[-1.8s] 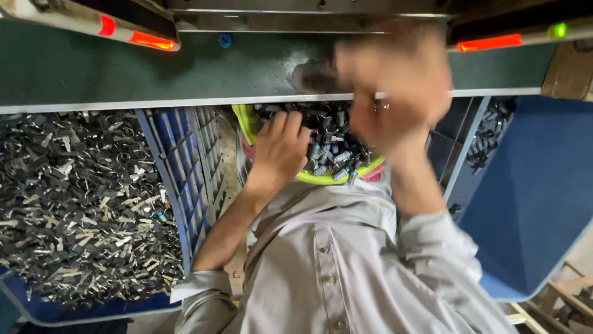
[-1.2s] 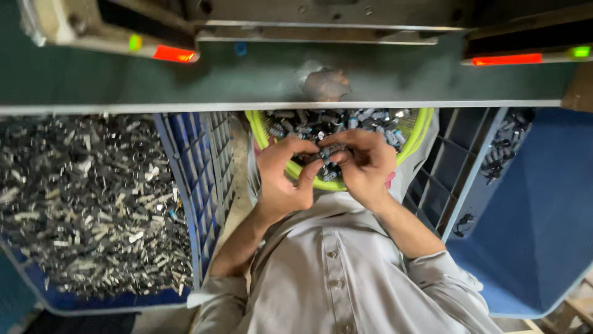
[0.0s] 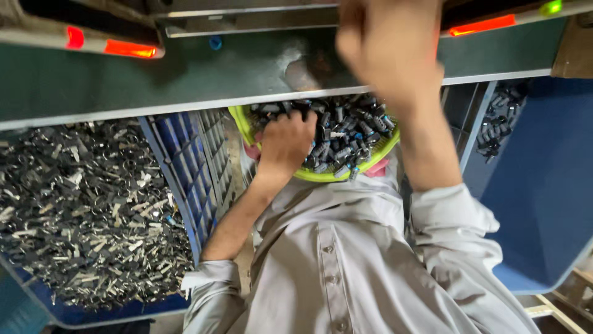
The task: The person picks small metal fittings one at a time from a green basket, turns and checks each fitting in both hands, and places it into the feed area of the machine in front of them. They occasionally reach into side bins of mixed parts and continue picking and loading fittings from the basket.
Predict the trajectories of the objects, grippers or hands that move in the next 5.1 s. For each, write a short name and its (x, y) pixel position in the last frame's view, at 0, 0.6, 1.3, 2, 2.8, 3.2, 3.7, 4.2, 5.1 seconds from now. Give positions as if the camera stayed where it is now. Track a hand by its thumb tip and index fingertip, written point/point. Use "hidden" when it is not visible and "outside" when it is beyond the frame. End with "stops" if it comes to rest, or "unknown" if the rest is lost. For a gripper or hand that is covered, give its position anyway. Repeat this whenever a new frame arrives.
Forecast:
grey lock cylinder with blue end: hidden (373, 139) (322, 138) outside outside hidden hidden hidden hidden
grey lock cylinder with blue end: hidden hidden hidden hidden (301, 143) (308, 131) hidden hidden hidden
left hand: (304, 132)/(304, 125) (295, 152)/(302, 143) (299, 149)/(301, 137) (275, 148)/(280, 144) (292, 148)/(282, 135) (278, 169)/(273, 159) (293, 156)/(289, 152) (304, 118)/(313, 100) (310, 151)/(303, 138)

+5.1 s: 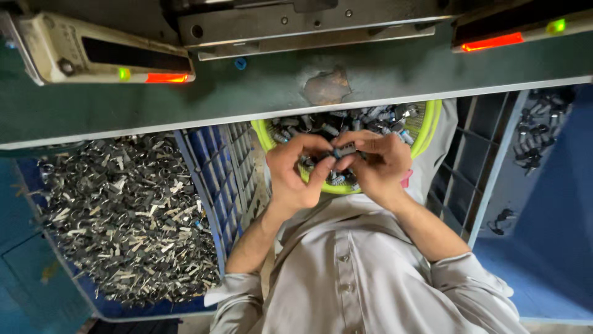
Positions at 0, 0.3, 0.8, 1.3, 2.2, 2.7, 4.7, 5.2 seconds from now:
grey lock cylinder with blue end: (345, 150) (357, 106) outside hidden hidden hidden hidden hidden
black-headed keys on ring: (322, 157) (301, 157) hidden hidden hidden hidden hidden hidden
left hand: (330, 163)/(323, 151) (300, 162)/(298, 154) (277, 175)/(295, 174) (324, 165)/(317, 153) (332, 166)/(333, 154) (331, 155)/(334, 149) (352, 134)/(353, 125) (356, 159)/(356, 145)
right hand: (350, 148)/(367, 139) (359, 105)/(379, 92) (344, 53)/(336, 54) (353, 152)/(360, 148) unknown

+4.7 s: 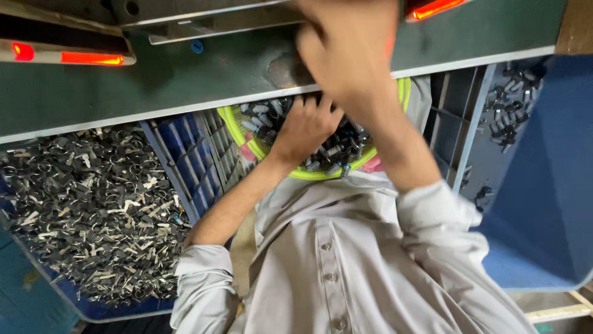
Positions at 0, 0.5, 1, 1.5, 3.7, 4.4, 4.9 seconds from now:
grey lock cylinder with blue end: hidden (344, 136) (341, 115) hidden hidden hidden hidden
grey lock cylinder with blue end: hidden hidden hidden hidden hidden (305, 146) (305, 129)
left hand: (327, 118)/(327, 108) (328, 142)/(327, 128) (294, 153)/(291, 149) (270, 153)/(275, 150) (329, 140)/(326, 133) (302, 154)/(292, 139) (281, 163)/(284, 151)

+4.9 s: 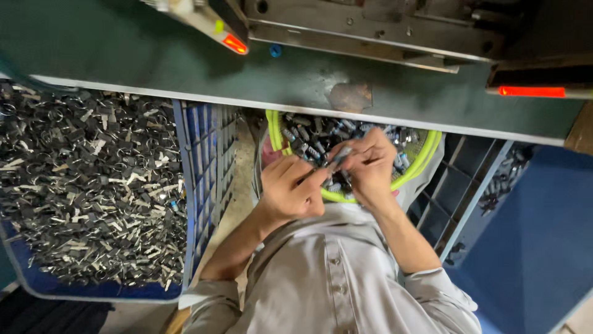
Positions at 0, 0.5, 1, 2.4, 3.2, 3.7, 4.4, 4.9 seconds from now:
grey lock cylinder with blue end: (342, 155) (386, 23) hidden hidden hidden hidden hidden hidden
black-headed keys on ring: hidden hidden hidden hidden (342, 172) (300, 167) hidden hidden
left hand: (312, 180)/(323, 171) (299, 165)/(309, 163) (298, 163)/(296, 155) (333, 186)/(339, 178) (331, 166)/(346, 160) (302, 166)/(302, 161) (195, 175)/(202, 162) (328, 157)/(335, 141)
right hand: (345, 153)/(360, 151) (413, 1)/outside (323, 154)/(325, 140) (399, 85)/(397, 83) (350, 163)/(366, 154) (396, 77)/(415, 76) (344, 155)/(344, 147) (351, 148)/(351, 136)

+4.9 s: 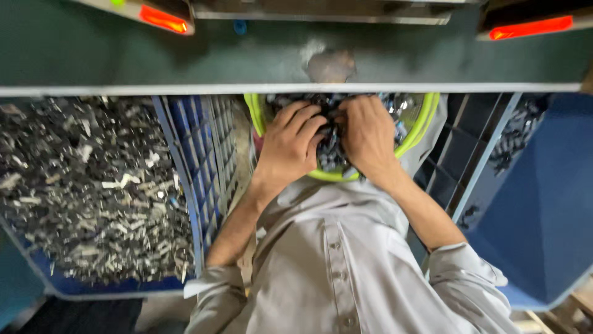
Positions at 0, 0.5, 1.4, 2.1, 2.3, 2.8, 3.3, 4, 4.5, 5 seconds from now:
grey lock cylinder with blue end: hidden hidden hidden (349, 127) (362, 127) (401, 81) outside outside hidden hidden
grey lock cylinder with blue end: hidden hidden hidden hidden hidden hidden hidden (321, 124) (330, 126) (395, 16)
black-headed keys on ring: hidden hidden hidden hidden hidden hidden hidden hidden (318, 141) (281, 130)
left hand: (319, 134)/(324, 116) (316, 156)/(323, 153) (282, 149)/(286, 144) (324, 136)/(324, 129) (335, 127)/(336, 121) (332, 127)/(336, 123) (314, 138)/(318, 148) (301, 162)/(286, 152) (308, 142)/(310, 136) (271, 158)/(273, 166)
right hand: (344, 121)/(343, 108) (342, 151)/(349, 141) outside (359, 129)/(356, 117) (356, 127)/(365, 117) (397, 77)/(430, 76) outside (328, 138)/(323, 108) (342, 133)/(350, 110) (388, 17)/(441, 8)

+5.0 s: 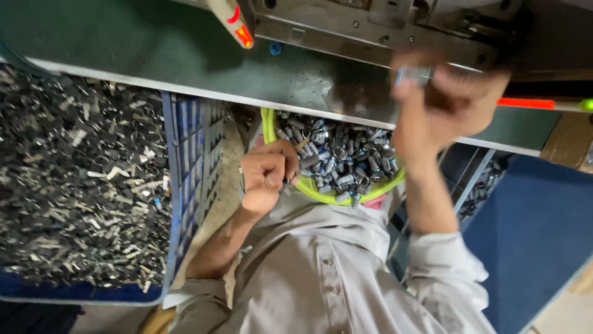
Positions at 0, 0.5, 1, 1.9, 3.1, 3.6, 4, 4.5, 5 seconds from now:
grey lock cylinder with blue end: (414, 75) (392, 9) (392, 9) hidden hidden hidden hidden hidden hidden
grey lock cylinder with blue end: hidden hidden hidden hidden (345, 161) (397, 48) hidden hidden hidden
grey lock cylinder with blue end: hidden hidden hidden hidden hidden hidden hidden (326, 175) (326, 161)
black-headed keys on ring: hidden hidden hidden hidden (325, 162) (309, 173) (299, 172) hidden hidden
left hand: (285, 175)/(278, 181) (294, 181)/(287, 180) (304, 169)/(308, 156) (270, 161)/(276, 155) (337, 168)/(335, 161) (301, 168)/(307, 164) (274, 187)/(290, 191) (310, 181)/(302, 169) (306, 169)/(304, 162)
right hand: (406, 74)/(450, 76) (426, 68)/(412, 54) (326, 166)/(340, 157) (407, 16)/(398, 18) (343, 163)/(357, 155) (403, 51)/(418, 49) unknown

